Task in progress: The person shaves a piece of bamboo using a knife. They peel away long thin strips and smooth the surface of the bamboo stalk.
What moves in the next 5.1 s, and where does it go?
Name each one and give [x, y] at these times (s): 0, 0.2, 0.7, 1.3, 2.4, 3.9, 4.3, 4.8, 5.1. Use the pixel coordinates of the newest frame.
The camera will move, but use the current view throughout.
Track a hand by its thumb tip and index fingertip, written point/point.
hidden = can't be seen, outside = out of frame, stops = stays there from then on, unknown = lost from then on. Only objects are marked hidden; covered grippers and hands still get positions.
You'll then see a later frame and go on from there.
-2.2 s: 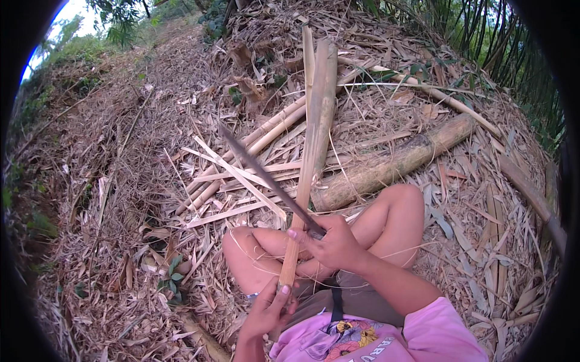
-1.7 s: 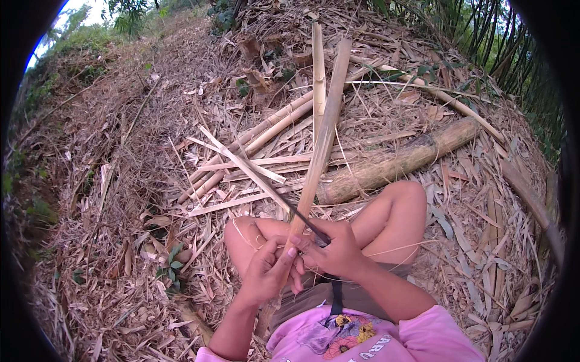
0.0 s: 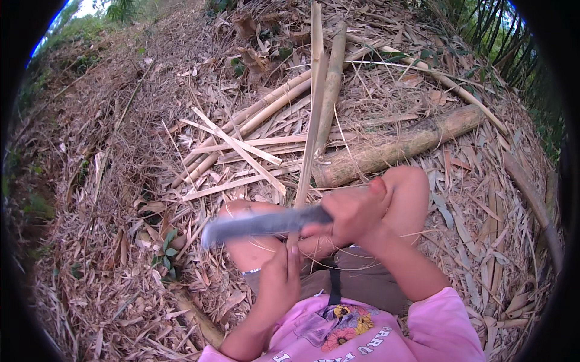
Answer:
machete with reddish handle: [276, 223] [274, 215] [352, 107] [322, 134] [327, 153] [277, 232] [287, 235] [283, 247] [312, 169]
flat bamboo strip: [304, 181] [294, 181] [307, 190] [309, 186] [314, 175] [311, 180] [307, 179] [308, 185] [327, 201]
left hand: [294, 246]/[298, 260] [290, 257]/[291, 267] [287, 284]/[290, 293] [292, 272]/[296, 284] [294, 258]/[304, 255] [299, 247]/[310, 247] [302, 253]/[303, 257] [299, 251]/[305, 264] [308, 262]/[314, 273]
right hand: [308, 212]/[334, 205] [311, 213]/[339, 202] [353, 152]/[369, 162] [330, 185]/[353, 182] [359, 172]/[379, 175] [304, 248]/[338, 226] [318, 223]/[347, 206] [307, 251]/[336, 229] [334, 194]/[360, 193]

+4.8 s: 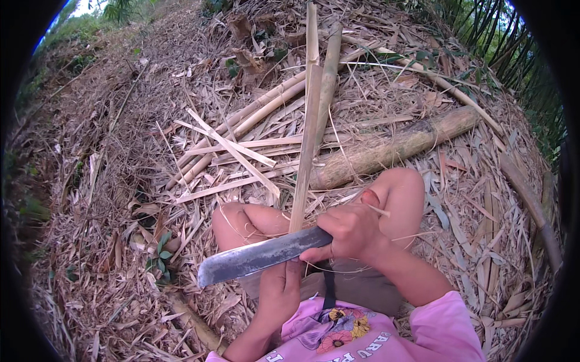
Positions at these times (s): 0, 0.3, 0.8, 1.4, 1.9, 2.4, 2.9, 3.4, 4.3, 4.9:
machete with reddish handle: [276, 251] [305, 172] [284, 229] [286, 232] [280, 218] [319, 139] [272, 239] [310, 175] [317, 120] [252, 251]
flat bamboo strip: [302, 188] [321, 204] [300, 191] [306, 192] [308, 196] [308, 192] [283, 197] [294, 207] [275, 200] [273, 199]
left hand: [292, 255]/[299, 268] [302, 265]/[308, 277] [297, 261]/[303, 273] [297, 256]/[302, 273] [296, 270]/[300, 289] [282, 287]/[287, 303] [283, 261]/[287, 265] [289, 270]/[290, 278] [275, 272]/[284, 274] [277, 258]/[284, 264]
right hand: [300, 255]/[330, 233] [328, 197]/[354, 197] [312, 236]/[342, 213] [318, 238]/[347, 218] [321, 216]/[351, 205] [342, 156]/[361, 163] [301, 237]/[330, 220] [316, 204]/[344, 199] [344, 154]/[353, 179] [277, 252]/[310, 231]

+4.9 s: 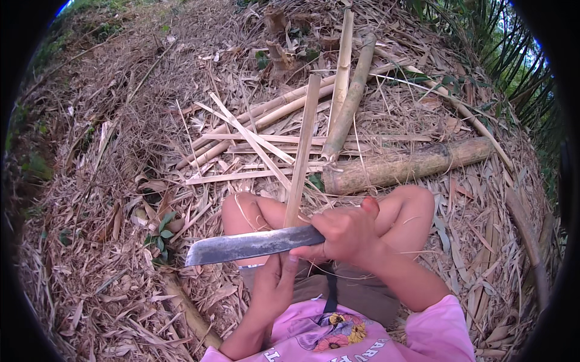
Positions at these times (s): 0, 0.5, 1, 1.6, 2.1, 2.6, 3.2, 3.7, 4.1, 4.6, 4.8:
machete with reddish handle: [267, 243] [278, 238] [401, 136] [349, 156] [289, 220] [283, 232] [348, 149] [350, 114] [288, 235] [293, 226] [293, 227]
flat bamboo strip: [295, 195] [306, 198] [286, 219] [324, 214] [332, 205] [319, 203] [325, 204] [328, 190] [323, 201] [316, 205] [318, 202]
left hand: [291, 253]/[294, 260] [311, 273]/[302, 267] [289, 282]/[287, 291] [304, 246]/[320, 258] [318, 237]/[328, 240] [311, 244]/[315, 251] [311, 255]/[314, 260] [315, 249]/[321, 258] [312, 244]/[321, 250] [309, 251]/[314, 241] [308, 253]/[313, 241]
right hand: [293, 247]/[328, 231] [309, 241]/[339, 221] [399, 150]/[407, 171] [327, 204]/[325, 218] [316, 240]/[337, 227] [307, 246]/[342, 232] [364, 182]/[386, 186] [380, 139]/[387, 162] [317, 242]/[346, 236] [322, 232]/[351, 220] [323, 226]/[353, 216]

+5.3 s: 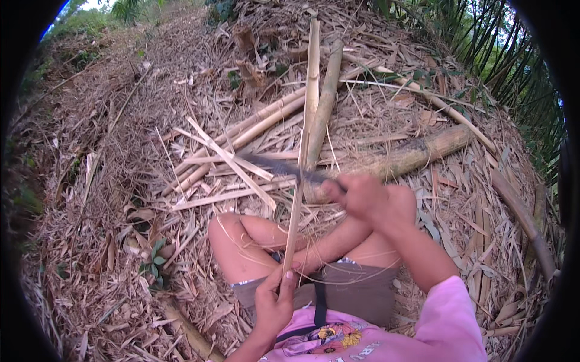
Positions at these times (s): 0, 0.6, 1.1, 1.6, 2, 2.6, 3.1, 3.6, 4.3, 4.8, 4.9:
machete with reddish handle: [295, 171] [329, 154] [324, 152] [310, 174] [290, 220] [274, 236] [278, 236] [338, 150] [277, 232] [288, 226] [359, 125]
flat bamboo strip: [294, 222] [289, 229] [279, 215] [294, 216] [293, 202] [301, 211] [305, 210] [292, 219] [306, 206] [305, 204] [313, 240]
left hand: [290, 274]/[296, 266] [288, 280]/[297, 274] [273, 257]/[291, 254] [284, 258]/[296, 248] [283, 245]/[292, 241] [295, 247]/[303, 259] [297, 251]/[304, 266] [283, 256]/[299, 265] [298, 244]/[308, 253] [300, 254]/[305, 257] [297, 267]/[302, 275]
right hand: [320, 195]/[343, 196] [334, 179]/[354, 186] [345, 175]/[356, 195] [336, 202]/[346, 210] [324, 240]/[340, 228] [302, 242]/[332, 226] [308, 243]/[338, 227] [353, 175]/[358, 195] [301, 245]/[340, 229] [328, 217]/[358, 205] [366, 161]/[382, 174]

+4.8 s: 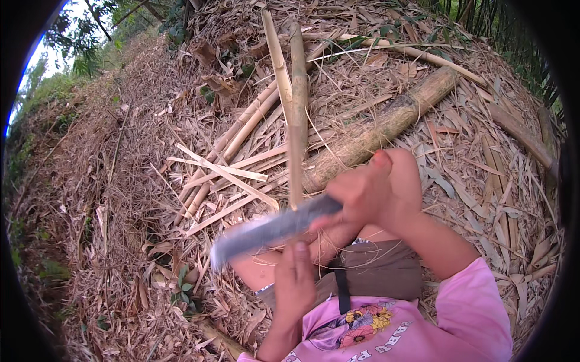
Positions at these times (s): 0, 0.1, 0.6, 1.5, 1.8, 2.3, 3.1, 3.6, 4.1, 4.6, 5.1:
machete with reddish handle: [283, 226] [327, 103] [273, 229] [316, 166] [286, 231] [322, 179] [303, 254] [333, 159] [370, 209] [359, 205] [358, 206]
flat bamboo strip: [296, 199] [314, 233] [295, 207] [302, 220] [313, 241] [314, 231] [321, 224] [308, 238] [295, 252] [304, 252] [291, 255]
left hand: [303, 251]/[311, 251] [303, 264]/[313, 271] [303, 253]/[307, 251] [303, 259]/[313, 268] [313, 265]/[320, 271] [311, 259]/[325, 266] [317, 255]/[330, 266] [303, 264]/[319, 267] [291, 254]/[307, 251] [302, 248]/[313, 254] [290, 250]/[303, 254]
right hand: [320, 207]/[350, 185] [344, 138]/[368, 145] [303, 241]/[337, 215] [344, 192]/[371, 187] [314, 231]/[347, 209] [350, 208]/[367, 201] [327, 238]/[355, 216] [356, 190]/[362, 205] [364, 229]/[357, 229] [358, 228]/[350, 231] [360, 232]/[349, 232]

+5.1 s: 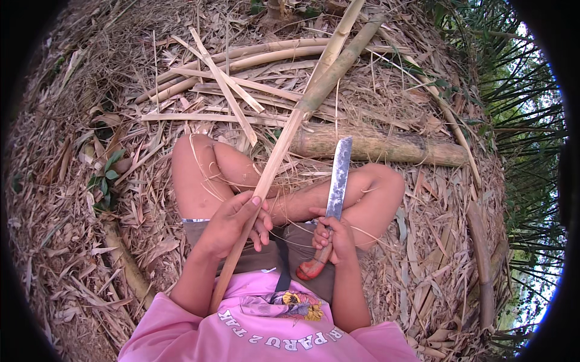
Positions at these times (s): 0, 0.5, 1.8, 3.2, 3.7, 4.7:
machete with reddish handle: [336, 195] [265, 177] [248, 200] [258, 184] [274, 176] [291, 159]
flat bamboo strip: [256, 201] [261, 197] [282, 174] [290, 165] [287, 206] [291, 193]
left hand: [259, 196]/[268, 207] [259, 204]/[272, 205] [264, 213]/[269, 225] [270, 228]/[270, 235] [275, 227]/[275, 241] [275, 230]/[273, 241]
right hand: [324, 218]/[312, 211] [312, 208]/[307, 187] [285, 203]/[322, 194] [298, 176]/[336, 172] [307, 193]/[344, 191] [333, 182]/[357, 188]

